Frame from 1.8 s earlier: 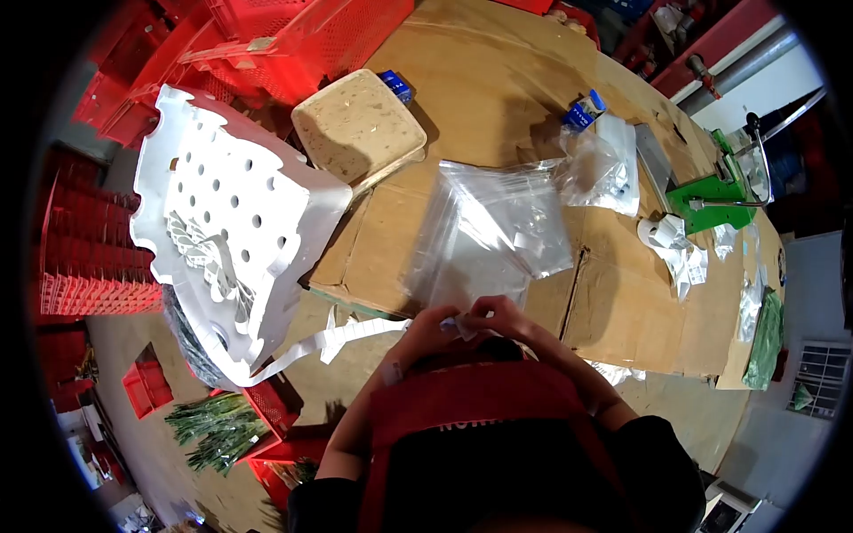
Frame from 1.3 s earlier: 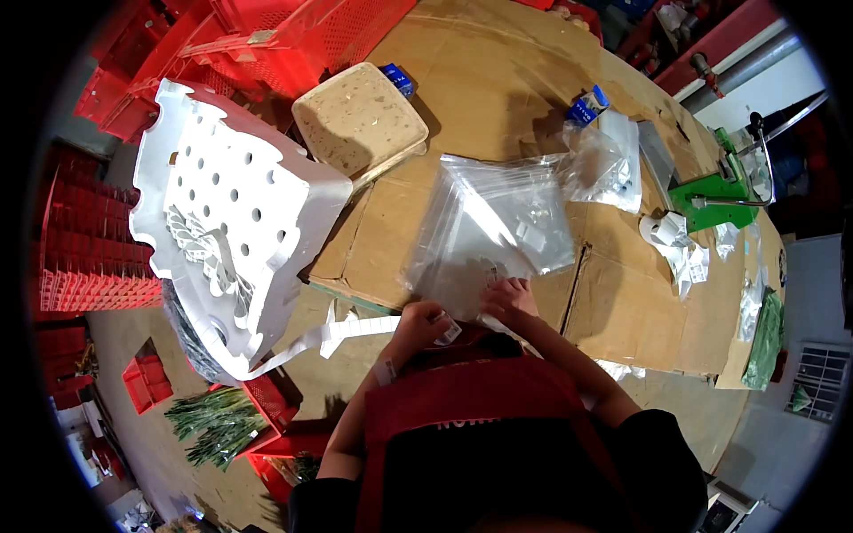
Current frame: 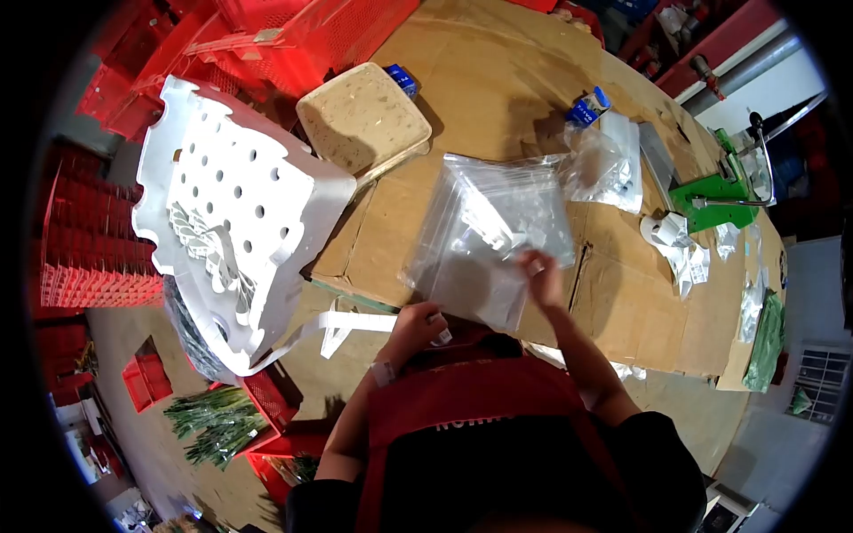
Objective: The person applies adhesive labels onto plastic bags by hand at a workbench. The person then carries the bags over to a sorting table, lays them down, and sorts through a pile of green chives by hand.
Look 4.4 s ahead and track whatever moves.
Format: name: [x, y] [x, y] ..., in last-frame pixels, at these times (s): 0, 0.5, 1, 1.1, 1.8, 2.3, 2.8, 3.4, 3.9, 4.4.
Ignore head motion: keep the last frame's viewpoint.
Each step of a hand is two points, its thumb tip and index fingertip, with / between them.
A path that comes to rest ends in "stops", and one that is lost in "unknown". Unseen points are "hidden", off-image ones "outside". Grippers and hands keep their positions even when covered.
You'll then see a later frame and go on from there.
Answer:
stack of clear plastic bags: [489, 233] [490, 230] [488, 233] [489, 232] [489, 234] [490, 233] [485, 210] [487, 215] stops
left hand: [444, 320]/[437, 316] [451, 320]/[444, 314] [443, 322]/[438, 319] [444, 318]/[438, 317] [453, 314]/[445, 316] [472, 298]/[465, 298] [471, 295]/[464, 295] [470, 305]/[469, 298] [447, 315]/[441, 314] [442, 319]/[434, 323]
right hand: [523, 269]/[524, 265] [476, 297]/[485, 291] [491, 297]/[494, 291] [500, 288]/[504, 283] [621, 219]/[622, 214] [496, 240]/[501, 216] [504, 202]/[508, 176] [470, 297]/[471, 289] [482, 267]/[487, 248] [505, 266]/[507, 263]

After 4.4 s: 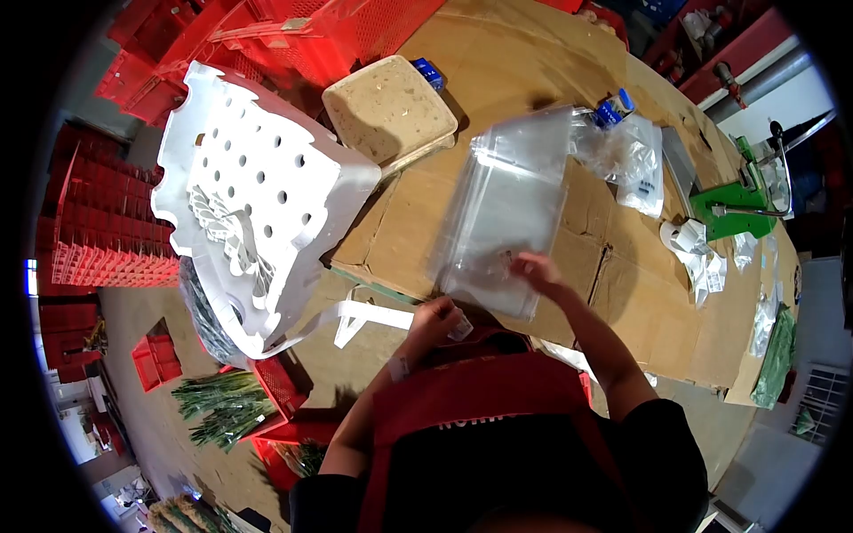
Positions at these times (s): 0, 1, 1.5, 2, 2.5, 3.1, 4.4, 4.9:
left hand: [460, 312]/[452, 316] [457, 303]/[455, 300] [462, 307]/[458, 302] [471, 314]/[469, 310] [469, 309]/[458, 307] [467, 308]/[456, 307] [482, 295]/[478, 288] [481, 304]/[477, 298]
right hand: [526, 263]/[527, 260] [504, 285]/[507, 271] [615, 196]/[615, 189] [491, 297]/[493, 292] [508, 270]/[513, 257] [523, 260]/[526, 257] [484, 294]/[485, 284] [493, 290]/[496, 286]

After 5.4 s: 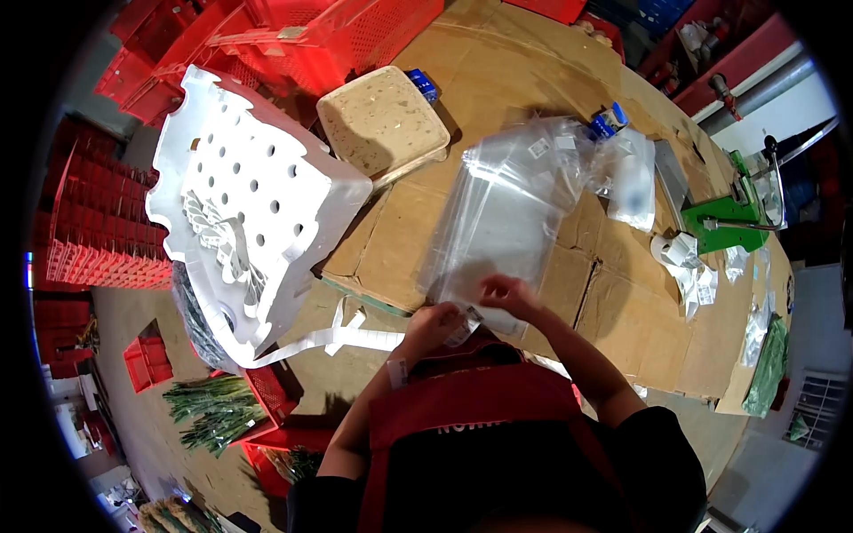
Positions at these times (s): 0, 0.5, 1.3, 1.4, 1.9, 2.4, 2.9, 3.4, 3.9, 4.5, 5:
long white label strip: [340, 336] [337, 335] [345, 317] [343, 325] [343, 320] [340, 343] stops
right hand: [484, 299]/[488, 288] [502, 288]/[515, 259] [499, 309]/[499, 298] [497, 308]/[499, 299] [611, 215]/[607, 212] [470, 312]/[476, 310] [495, 311]/[496, 289] [498, 305]/[500, 297] [486, 314]/[487, 299] [487, 305]/[487, 303] [601, 220]/[598, 215]

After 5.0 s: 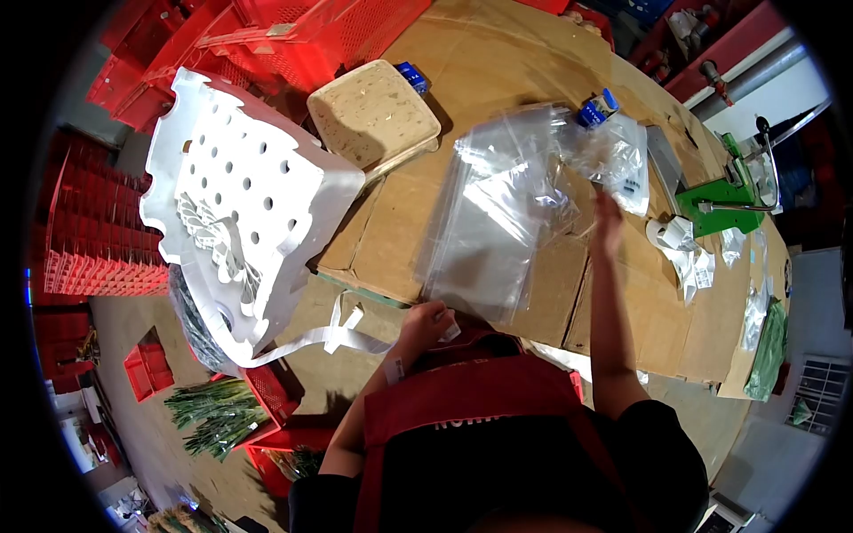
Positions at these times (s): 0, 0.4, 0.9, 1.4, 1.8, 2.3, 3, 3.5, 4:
left hand: [452, 316]/[444, 314] [474, 327]/[467, 313] [446, 307]/[436, 306] [445, 313]/[437, 312] [448, 312]/[441, 307] [460, 312]/[451, 308] [456, 311]/[446, 310] stops
right hand: [595, 204]/[592, 199] [465, 319]/[471, 312] [483, 265]/[493, 248] [490, 281]/[492, 278] [635, 205]/[631, 202] [487, 283]/[494, 279] [495, 286]/[498, 284] [577, 196]/[573, 187] [515, 176]/[516, 155]

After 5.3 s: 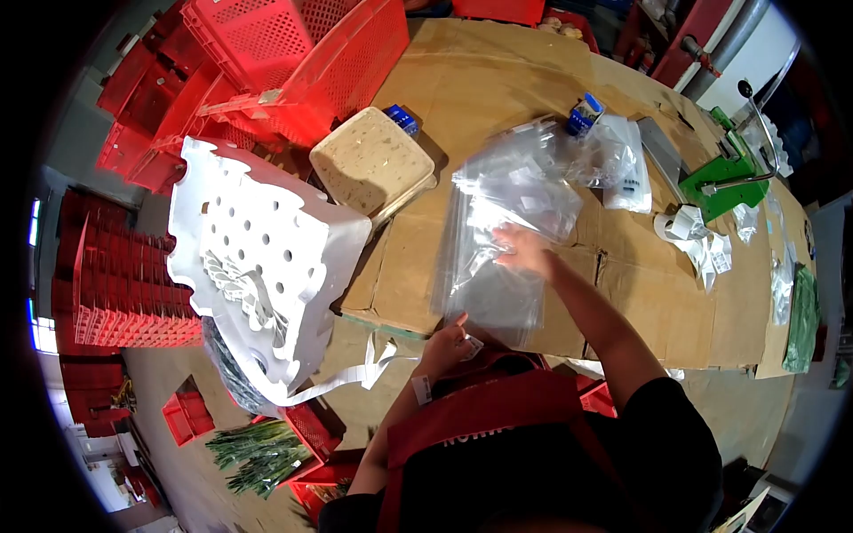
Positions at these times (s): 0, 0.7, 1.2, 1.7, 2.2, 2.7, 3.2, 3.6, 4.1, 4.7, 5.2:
stack of clear plastic bags: [507, 227] [498, 234] [492, 232] [508, 234] [508, 221] [517, 215] [533, 202] [536, 59] [247, 181] outside outside
long white label strip: [363, 374] [353, 377] [332, 388] [367, 371] stops
left hand: [468, 343]/[458, 343] [449, 332]/[443, 330] [376, 316]/[364, 312] [465, 280]/[445, 270] [461, 269]/[437, 251] [473, 263]/[464, 256] [493, 232]/[500, 232] outside unknown
right hand: [504, 253]/[499, 238] [458, 330]/[457, 325] [473, 313]/[469, 298] [529, 300]/[543, 282] [504, 295]/[516, 278] [528, 286]/[515, 274] [548, 235]/[535, 240] [668, 24]/[631, 9] unknown

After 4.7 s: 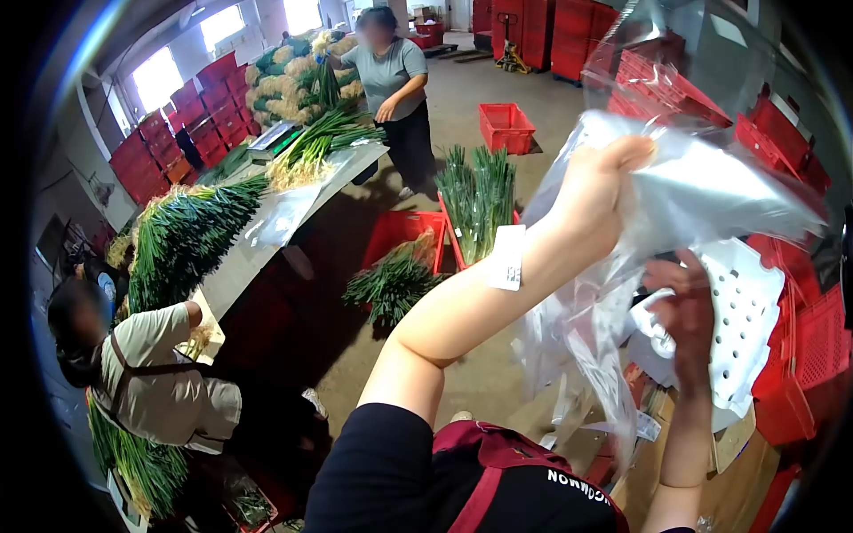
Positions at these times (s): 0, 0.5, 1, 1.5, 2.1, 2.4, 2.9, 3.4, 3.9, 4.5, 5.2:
stack of clear plastic bags: [646, 220] [426, 225] [371, 285] [378, 279] [327, 256] [295, 214] [228, 221] [295, 156] [322, 161] [363, 120] [275, 145]
left hand: [647, 146]/[652, 148] [429, 238]/[436, 236] [395, 284]/[400, 281] [392, 299]/[398, 294] [339, 284]/[355, 273] [305, 298]/[333, 275] [315, 290]/[267, 279] [348, 266]/[331, 249] [357, 289]/[351, 274] [388, 230]/[384, 221] [289, 235]/[288, 235]
right hand: [660, 311]/[674, 252] [421, 287]/[433, 258] [391, 293]/[398, 280] [386, 290]/[390, 294] [353, 246]/[354, 240] [319, 182]/[322, 179] [248, 156]/[246, 155] [291, 51]/[288, 40] [363, 19]/[344, 19] [394, 31]/[393, 19] [307, 91]/[307, 91]

